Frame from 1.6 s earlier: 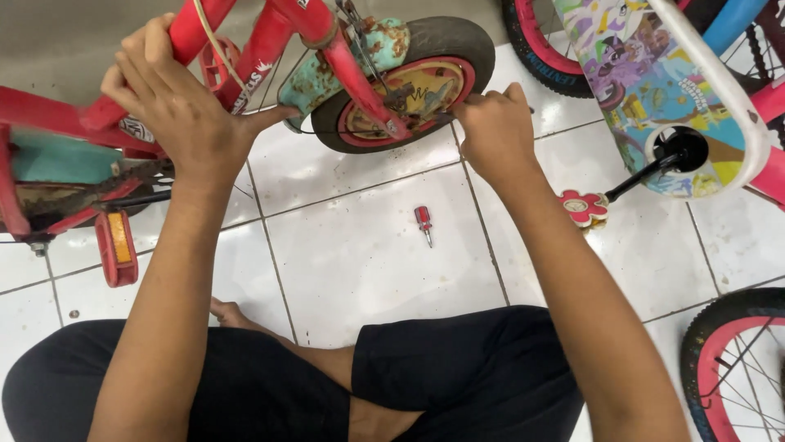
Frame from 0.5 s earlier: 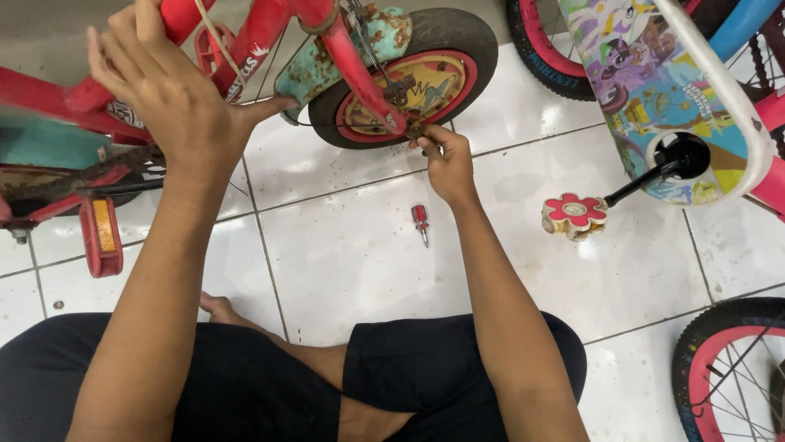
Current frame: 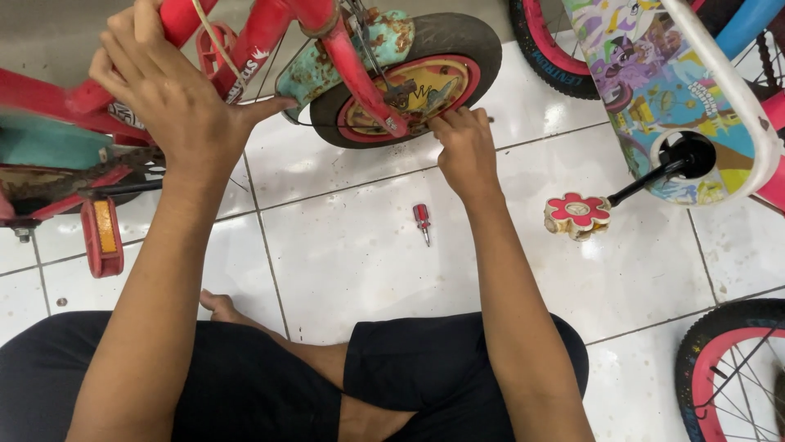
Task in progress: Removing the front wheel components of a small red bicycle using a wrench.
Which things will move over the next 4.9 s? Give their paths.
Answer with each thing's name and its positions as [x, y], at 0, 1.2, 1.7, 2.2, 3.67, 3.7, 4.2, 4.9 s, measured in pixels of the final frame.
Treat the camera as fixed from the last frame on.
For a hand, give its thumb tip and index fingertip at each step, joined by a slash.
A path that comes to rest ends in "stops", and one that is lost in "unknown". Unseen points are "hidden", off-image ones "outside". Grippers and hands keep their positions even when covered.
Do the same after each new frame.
black open-ended wrench: [456, 123] [456, 135] [420, 168] [464, 161] [434, 146] [434, 146] [424, 160] [451, 140]
left hand: [306, 84]/[164, 9] [303, 96]/[158, 0] [306, 89]/[161, 2] [298, 84]/[158, 7] [299, 87]/[167, 8] [298, 87]/[167, 9] [299, 86]/[164, 8] [293, 75]/[157, 12]
right hand: [449, 135]/[433, 125] [443, 130]/[438, 135] [412, 168]/[404, 169] [435, 133]/[433, 154] [418, 122]/[406, 139] [418, 122]/[406, 139] [419, 118]/[405, 137] [436, 118]/[436, 122]

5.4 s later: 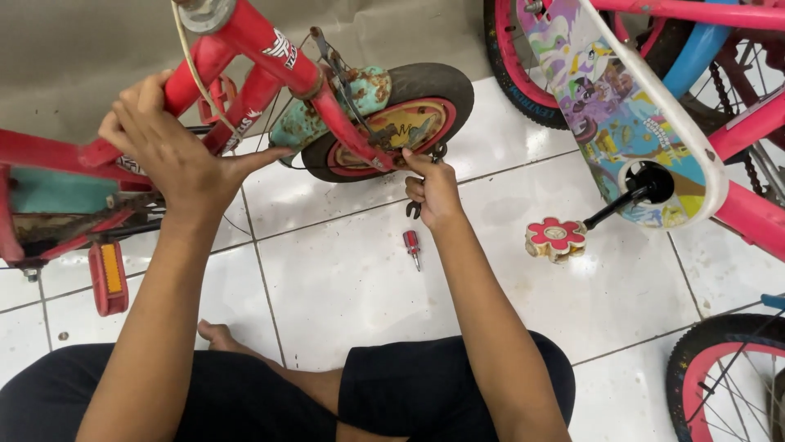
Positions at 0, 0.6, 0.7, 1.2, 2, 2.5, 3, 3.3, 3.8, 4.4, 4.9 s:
black open-ended wrench: [426, 182] [435, 177] [435, 177] [431, 198] [420, 177] [423, 173] [412, 160] [466, 133] [419, 183] [425, 170] [440, 142]
left hand: [299, 136]/[172, 74] [303, 137]/[170, 75] [302, 135]/[170, 75] [298, 127]/[173, 77] [304, 134]/[179, 78] [300, 136]/[175, 77] [312, 139]/[181, 84] stops
right hand: [409, 154]/[410, 161] [423, 162]/[413, 156] [424, 164]/[413, 157] [427, 195]/[414, 194] [402, 177]/[395, 172] [410, 172]/[403, 172] [410, 162]/[413, 177] [453, 135]/[443, 134] [413, 185]/[409, 178] [415, 176]/[413, 169] [422, 155]/[420, 150]

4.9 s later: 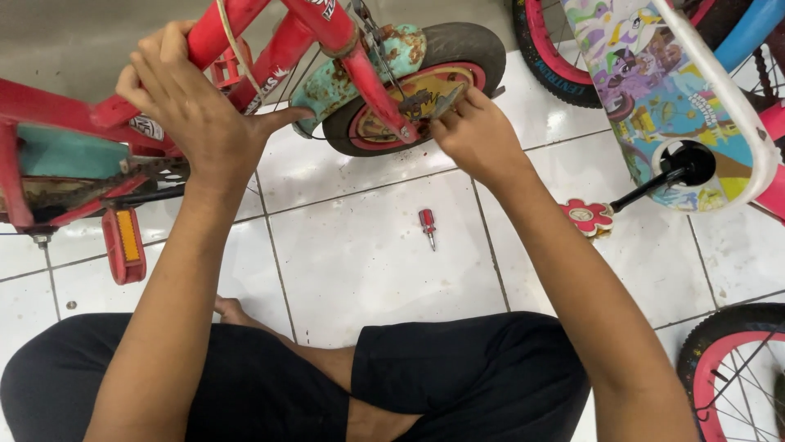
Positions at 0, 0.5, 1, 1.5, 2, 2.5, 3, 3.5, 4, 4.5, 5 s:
black open-ended wrench: [464, 110] [465, 136] [449, 140] [450, 136] [444, 143] [462, 117] [469, 142] [446, 145] [458, 134] [463, 121] [451, 147]
right hand: [443, 124]/[442, 118] [467, 146]/[463, 139] [444, 148]/[443, 145] [446, 143]/[440, 139] [427, 150]/[432, 142] [448, 132]/[446, 128] [469, 146]/[461, 138] [439, 149]/[432, 141] [462, 144]/[440, 129] [440, 132]/[445, 138] [446, 150]/[441, 143]

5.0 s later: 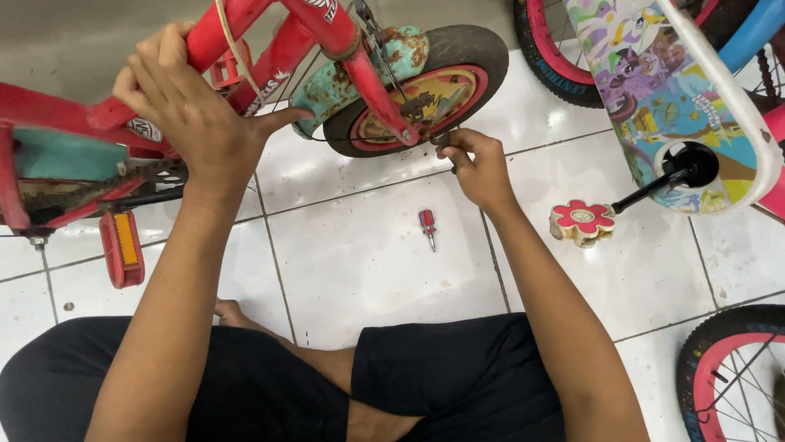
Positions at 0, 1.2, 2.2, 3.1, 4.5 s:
black open-ended wrench: [451, 150] [442, 145] [477, 111] [443, 150] [442, 145]
left hand: [324, 91]/[197, 29] [323, 89]/[194, 31] [321, 86]/[194, 27] [309, 77]/[194, 31] [344, 123]/[195, 26]
right hand: [446, 152]/[441, 145] [440, 148]/[426, 140] [456, 111]/[459, 115] [437, 150]/[433, 147] [448, 155]/[435, 132]

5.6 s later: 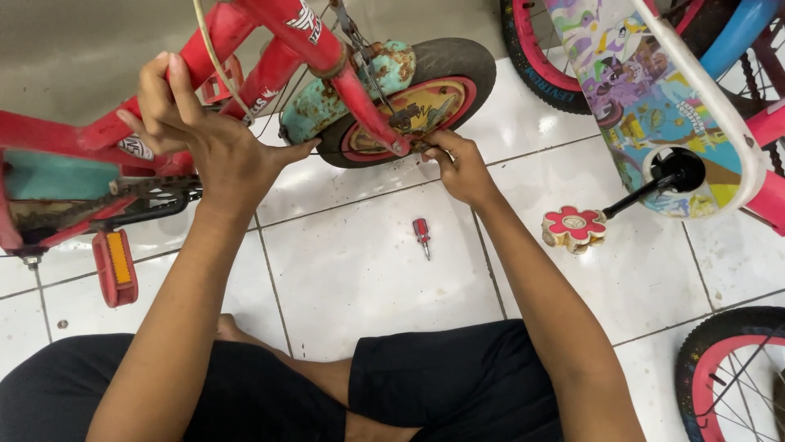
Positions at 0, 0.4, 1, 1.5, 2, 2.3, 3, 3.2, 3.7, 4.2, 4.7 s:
black open-ended wrench: [442, 152] [454, 143] [502, 133] [434, 173] [437, 168] [440, 163] [464, 137] [420, 140] [447, 136] [453, 140] [426, 198]
left hand: [318, 120]/[188, 84] [314, 119]/[183, 80] [316, 113]/[188, 71] [315, 108]/[189, 74] [316, 119]/[196, 77] [324, 116]/[193, 79] [331, 116]/[198, 65] [326, 117]/[200, 68] [322, 132]/[192, 77] [328, 133]/[194, 76] [321, 129]/[189, 65]
right hand: [431, 154]/[425, 150] [435, 150]/[425, 141] [484, 138]/[481, 130] [428, 166]/[419, 181] [427, 166]/[421, 170] [430, 161]/[426, 163] [451, 142]/[441, 138] [418, 147]/[429, 161] [431, 143]/[429, 135] [439, 148]/[437, 150] [423, 203]/[416, 199]

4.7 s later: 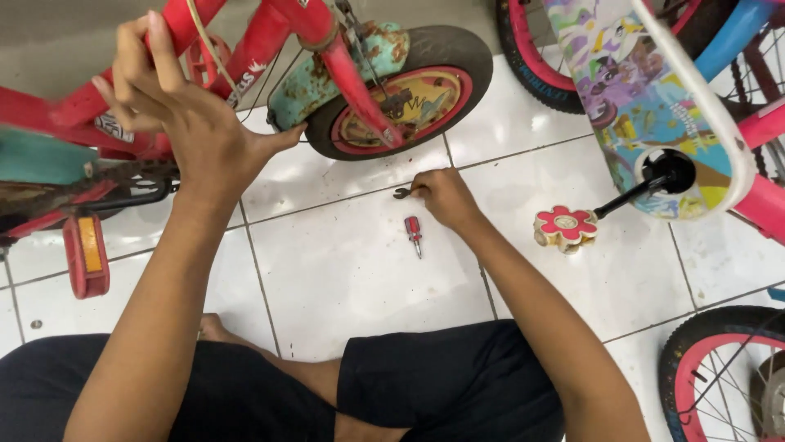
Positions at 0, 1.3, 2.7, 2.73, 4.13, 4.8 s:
small red bicycle: [251, 59] [246, 54] [242, 51] [241, 52] [237, 66] [242, 57]
left hand: [311, 116]/[165, 39] [301, 95]/[167, 45] [310, 107]/[156, 31] [311, 107]/[155, 31] [295, 99]/[149, 44] outside
right hand: [417, 196]/[410, 192] [406, 138]/[394, 159] [396, 145]/[408, 125] [397, 146]/[409, 126] [427, 114]/[474, 78] [429, 115]/[476, 86]

